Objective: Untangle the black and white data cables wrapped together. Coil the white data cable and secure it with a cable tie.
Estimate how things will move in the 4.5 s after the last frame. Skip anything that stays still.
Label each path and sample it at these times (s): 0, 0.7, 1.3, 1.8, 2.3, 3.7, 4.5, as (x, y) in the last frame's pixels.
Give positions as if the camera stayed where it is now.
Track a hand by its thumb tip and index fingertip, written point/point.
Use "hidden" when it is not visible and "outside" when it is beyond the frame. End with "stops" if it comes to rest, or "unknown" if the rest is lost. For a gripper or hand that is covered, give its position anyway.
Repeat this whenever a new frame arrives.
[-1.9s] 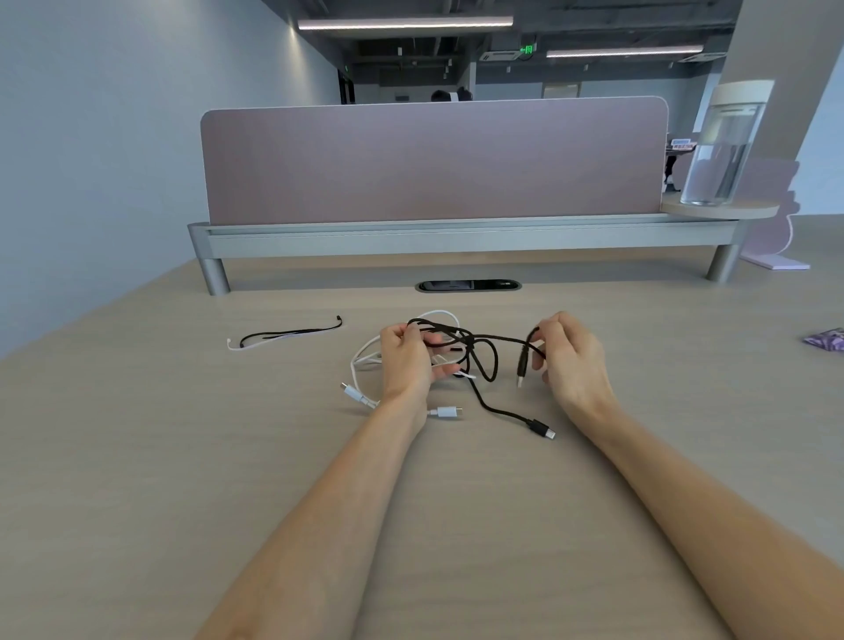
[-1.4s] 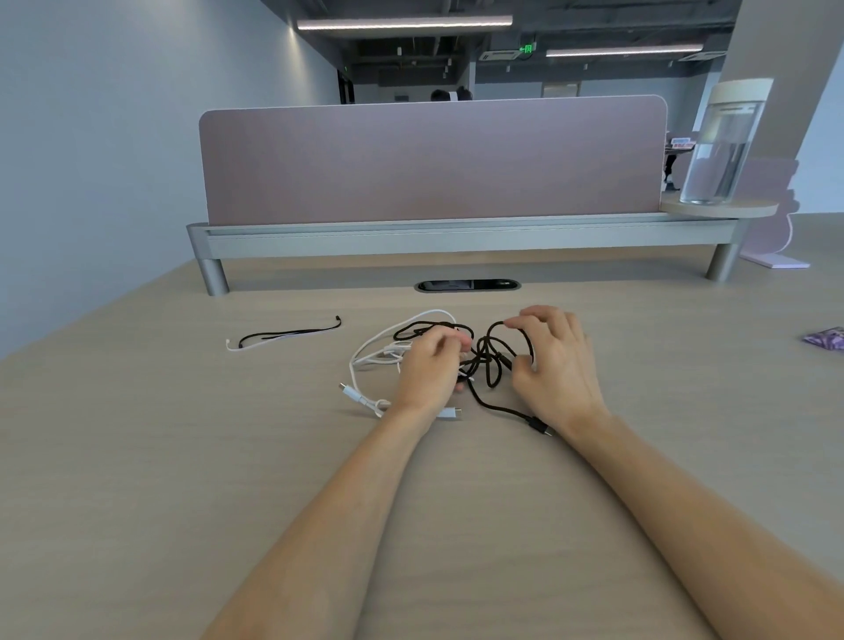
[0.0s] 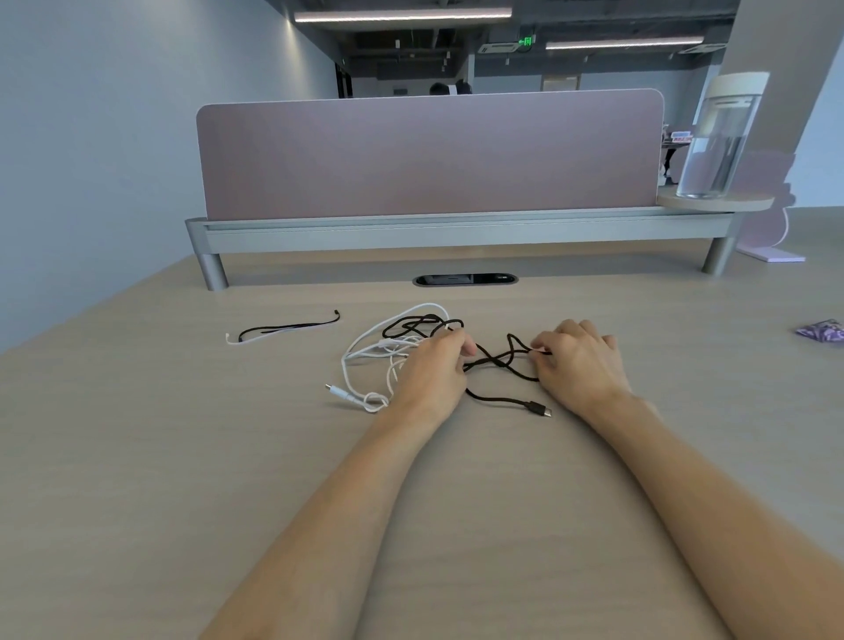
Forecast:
black data cable: (477, 359) (456, 341) (479, 366) (450, 364) (449, 365) (436, 348) (446, 346)
white data cable: (380, 351) (387, 350) (389, 353) (346, 368) (343, 369) (456, 355) (486, 345)
left hand: (449, 360)/(471, 350) (440, 374)/(454, 366) (476, 363)/(471, 364) (452, 360)/(438, 376) (457, 356)/(439, 365) (443, 348)/(431, 360) (429, 359)/(424, 366)
right hand: (538, 350)/(533, 342) (452, 409)/(469, 405) (523, 312)/(531, 318) (585, 324)/(584, 326) (483, 366)/(487, 378) (532, 343)/(521, 348) (532, 342)/(529, 346)

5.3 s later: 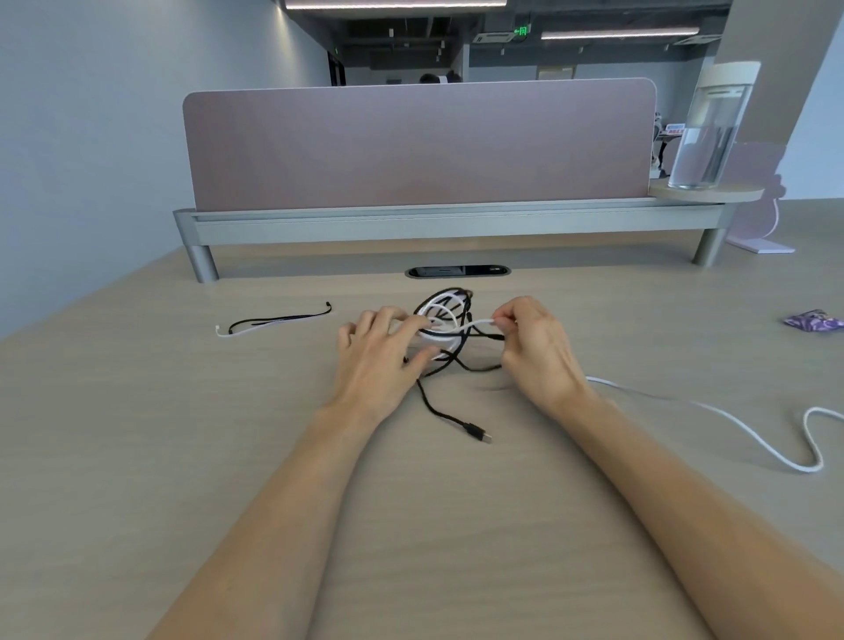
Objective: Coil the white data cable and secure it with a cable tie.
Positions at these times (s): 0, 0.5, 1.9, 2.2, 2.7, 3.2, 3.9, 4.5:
black data cable: (448, 346) (463, 373) (450, 378) (448, 385) (442, 385) (435, 375) (449, 399) (473, 403)
white data cable: (462, 323) (467, 343) (446, 318) (437, 334) (438, 335) (446, 330) (429, 326) (432, 333)
left hand: (432, 344)/(430, 324) (439, 365)/(439, 361) (435, 315)/(429, 322) (422, 325)/(422, 330) (428, 325)/(419, 338) (389, 325)/(400, 297) (409, 300)/(414, 294) (409, 301)/(410, 306)
right hand: (509, 326)/(496, 323) (479, 348)/(485, 359) (480, 320)/(479, 330) (469, 331)/(467, 339) (484, 328)/(481, 339) (509, 316)/(500, 324) (435, 335)/(451, 324) (453, 324)/(438, 319)

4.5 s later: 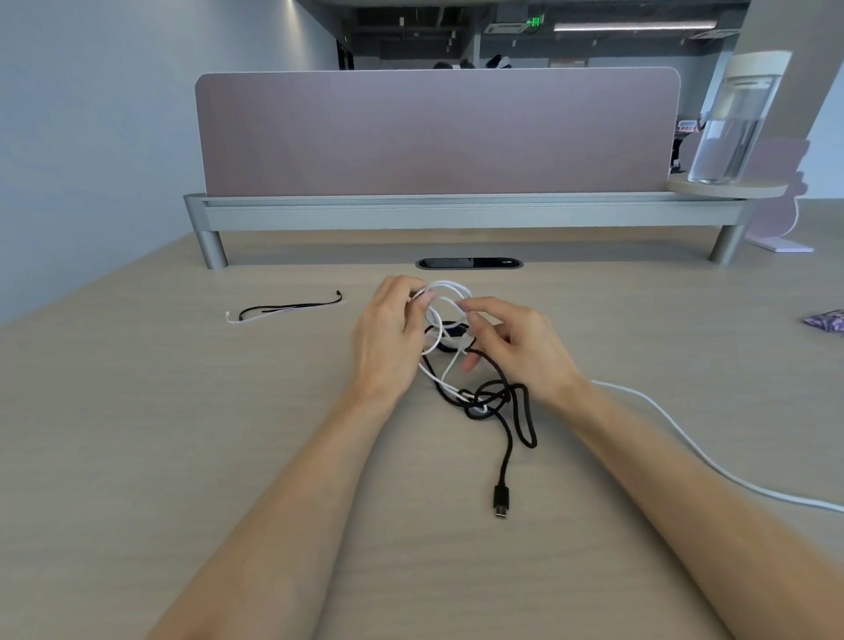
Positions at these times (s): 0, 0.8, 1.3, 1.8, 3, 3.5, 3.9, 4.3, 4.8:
black data cable: (488, 395) (498, 391) (488, 376) (501, 374) (475, 358) (480, 361) (475, 364) (474, 366) (469, 353)
white data cable: (447, 323) (460, 352) (429, 340) (448, 345) (457, 363) (465, 366) (461, 368) (452, 363) (473, 356)
left hand: (425, 290)/(425, 295) (437, 338)/(449, 333) (381, 307)/(400, 310) (416, 320)/(416, 322) (426, 331)/(430, 331) (451, 329)/(444, 326) (441, 328)/(444, 332) (429, 314)/(431, 322) (449, 343)/(418, 288)
right hand: (470, 315)/(454, 309) (490, 342)/(468, 337) (490, 339)/(483, 337) (521, 342)/(509, 335) (504, 358)/(490, 350) (504, 340)/(491, 339) (469, 332)/(465, 331) (477, 331)/(464, 328) (500, 327)/(494, 326)

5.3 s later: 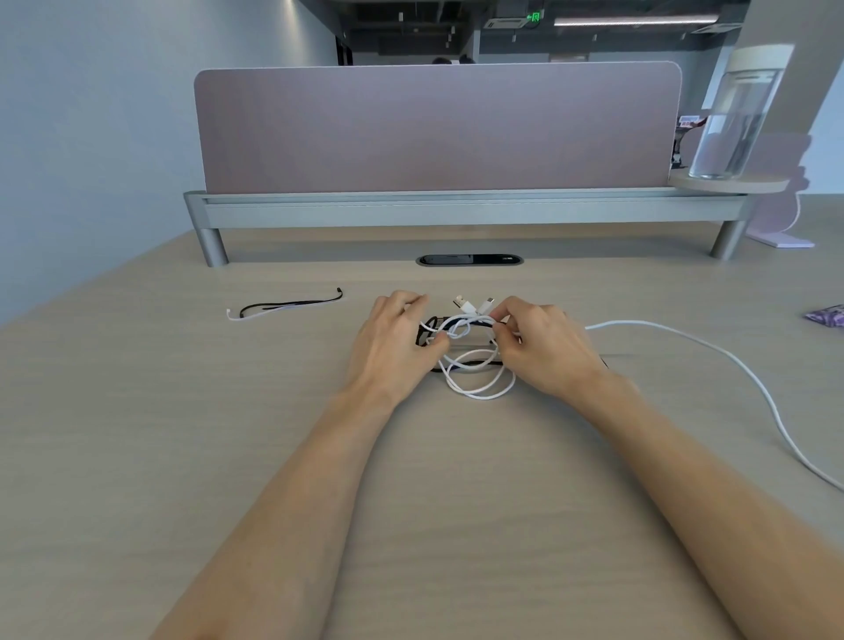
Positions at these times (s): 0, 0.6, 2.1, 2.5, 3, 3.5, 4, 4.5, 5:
black data cable: (468, 351) (471, 354) (491, 361) (485, 358) (483, 356) (489, 352) (488, 353) stops
left hand: (438, 325)/(428, 293) (416, 318)/(409, 265) (438, 302)/(449, 301) (459, 322)/(464, 323) (458, 322)/(469, 329) (454, 323)/(465, 335) (459, 327)/(470, 333) (452, 328)/(445, 337) (459, 332)/(465, 332)
right hand: (499, 320)/(493, 316) (489, 323)/(483, 318) (484, 320)/(480, 318) (484, 323)/(484, 320) (483, 323)/(464, 304) (469, 339)/(462, 322) (470, 337)/(467, 330) (461, 338)/(465, 339) (466, 342)/(466, 343)

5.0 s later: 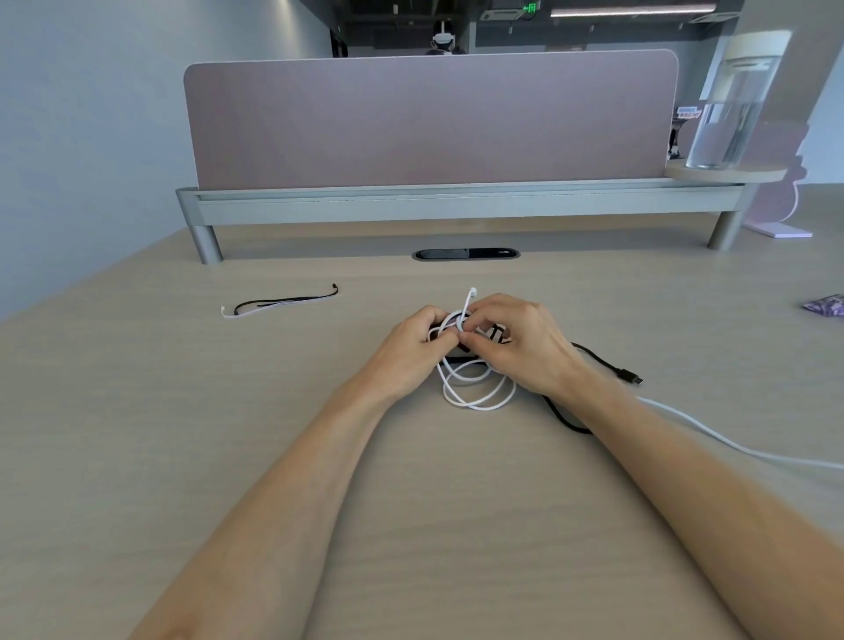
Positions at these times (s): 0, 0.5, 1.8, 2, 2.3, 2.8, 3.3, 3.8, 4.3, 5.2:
black data cable: (480, 351) (479, 354) (491, 365) (509, 380) (520, 389) (517, 378) (518, 379) (507, 397) stops
white data cable: (468, 362) (467, 364) (468, 365) (467, 361) (467, 361) (457, 347) (454, 351) (452, 361) (447, 362) (438, 352)
left hand: (455, 326)/(461, 327) (459, 336)/(464, 332) (461, 328)/(449, 335) (442, 321)/(439, 304) (439, 313)/(434, 314) (421, 298)/(410, 314) (430, 300)/(441, 314) (441, 300)/(446, 310) (439, 302)/(442, 313) (420, 296)/(417, 302)
right hand: (462, 336)/(462, 338) (463, 338)/(455, 338) (469, 319)/(474, 323) (469, 313)/(478, 320) (485, 302)/(481, 319) (496, 299)/(487, 306) (497, 301)/(473, 300) (451, 317)/(461, 305) (465, 313)/(464, 316) (451, 332)/(455, 324)

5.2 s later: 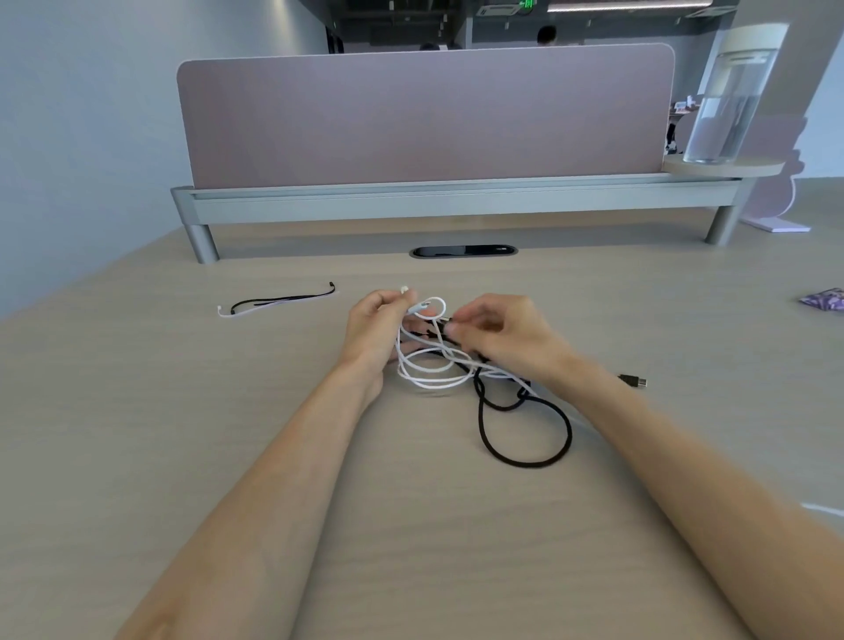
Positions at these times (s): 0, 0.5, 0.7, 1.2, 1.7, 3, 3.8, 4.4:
black data cable: (501, 395) (505, 378) (460, 391) stops
white data cable: (435, 350) (442, 336) (433, 335) (408, 336) (409, 341) (431, 338) (423, 336) (426, 343)
left hand: (417, 294)/(414, 300) (397, 295)/(395, 301) (388, 293)/(391, 295) (340, 290)/(346, 297) (358, 300)/(362, 301) (374, 311)/(367, 256) (411, 301)/(415, 311) (429, 326)/(426, 331)
right hand: (448, 330)/(452, 322) (495, 306)/(479, 304) (502, 300)/(486, 299) (507, 286)/(511, 304) (523, 317)/(521, 316) (482, 297)/(475, 307) (489, 297)/(479, 297) (472, 298)/(465, 304)

